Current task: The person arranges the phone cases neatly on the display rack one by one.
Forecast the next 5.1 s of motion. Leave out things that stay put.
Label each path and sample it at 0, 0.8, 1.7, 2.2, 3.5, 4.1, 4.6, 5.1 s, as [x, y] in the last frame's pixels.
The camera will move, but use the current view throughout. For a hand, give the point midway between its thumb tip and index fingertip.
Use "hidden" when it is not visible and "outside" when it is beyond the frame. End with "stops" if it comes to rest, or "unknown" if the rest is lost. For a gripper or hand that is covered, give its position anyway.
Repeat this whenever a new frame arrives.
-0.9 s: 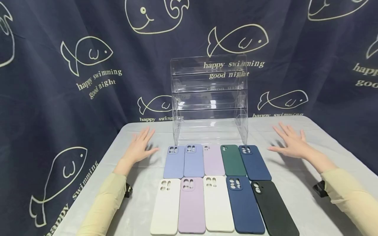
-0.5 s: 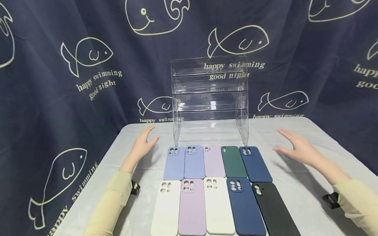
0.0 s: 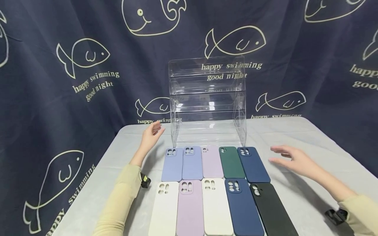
black phone case: [273, 210] [273, 210] [272, 209] [272, 210] [270, 181] [261, 156] [256, 135] [251, 113]
left hand: [165, 125] [175, 122] [175, 125] [175, 124] [175, 125] [175, 124] [174, 119] [175, 117]
right hand: [275, 155] [275, 180] [274, 191] [276, 194] [277, 158] [270, 135] [268, 114] [264, 92]

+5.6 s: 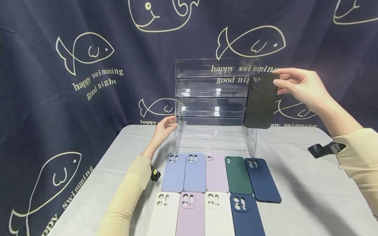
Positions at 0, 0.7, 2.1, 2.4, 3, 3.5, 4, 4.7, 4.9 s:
black phone case: [262, 100] [251, 71] [233, 45] [229, 53] stops
right hand: [277, 77] [269, 49] [249, 25] [245, 34] [244, 48] [245, 47] [241, 48] [244, 60] [247, 65]

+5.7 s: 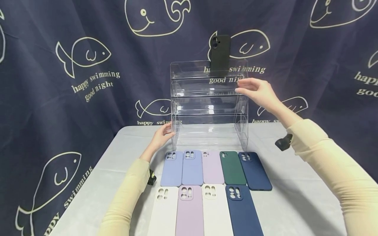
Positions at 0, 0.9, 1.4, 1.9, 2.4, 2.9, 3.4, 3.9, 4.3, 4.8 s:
dark blue phone case: [244, 212] [244, 212] [244, 212] [244, 212] [244, 212] [244, 212] [245, 216] [245, 217] [246, 214] [247, 204]
right hand: [242, 85] [251, 119] [251, 144] [247, 166] [247, 181] [248, 188] [249, 193] [250, 199] [254, 195] [252, 177]

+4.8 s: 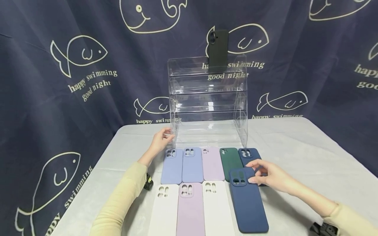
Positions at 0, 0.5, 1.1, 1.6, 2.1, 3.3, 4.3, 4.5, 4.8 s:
dark blue phone case: [248, 200] [247, 197] [249, 197] [247, 183] [244, 156] [227, 94] [213, 62] [209, 55] [205, 48]
right hand: [252, 174] [250, 171] [255, 171] [257, 161] [256, 135] [241, 74] [225, 43] [222, 35] [217, 28]

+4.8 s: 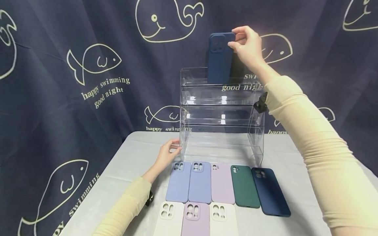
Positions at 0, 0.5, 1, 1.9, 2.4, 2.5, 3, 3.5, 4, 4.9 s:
dark blue phone case: [221, 58] [214, 55] [209, 62] stops
right hand: [235, 37] [227, 35] [223, 44] [228, 54] [243, 66] [246, 69] [255, 84] [273, 88] [274, 104] [248, 152]

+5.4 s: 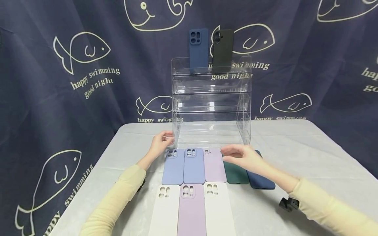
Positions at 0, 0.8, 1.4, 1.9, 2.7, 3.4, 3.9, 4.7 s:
white phone case: [219, 210] [219, 210] [220, 213] [220, 213] [221, 206] [226, 189] [229, 179] [235, 137]
right hand: [226, 155] [223, 181] [225, 189] [226, 196] [232, 187] [231, 168] [235, 158] [246, 118]

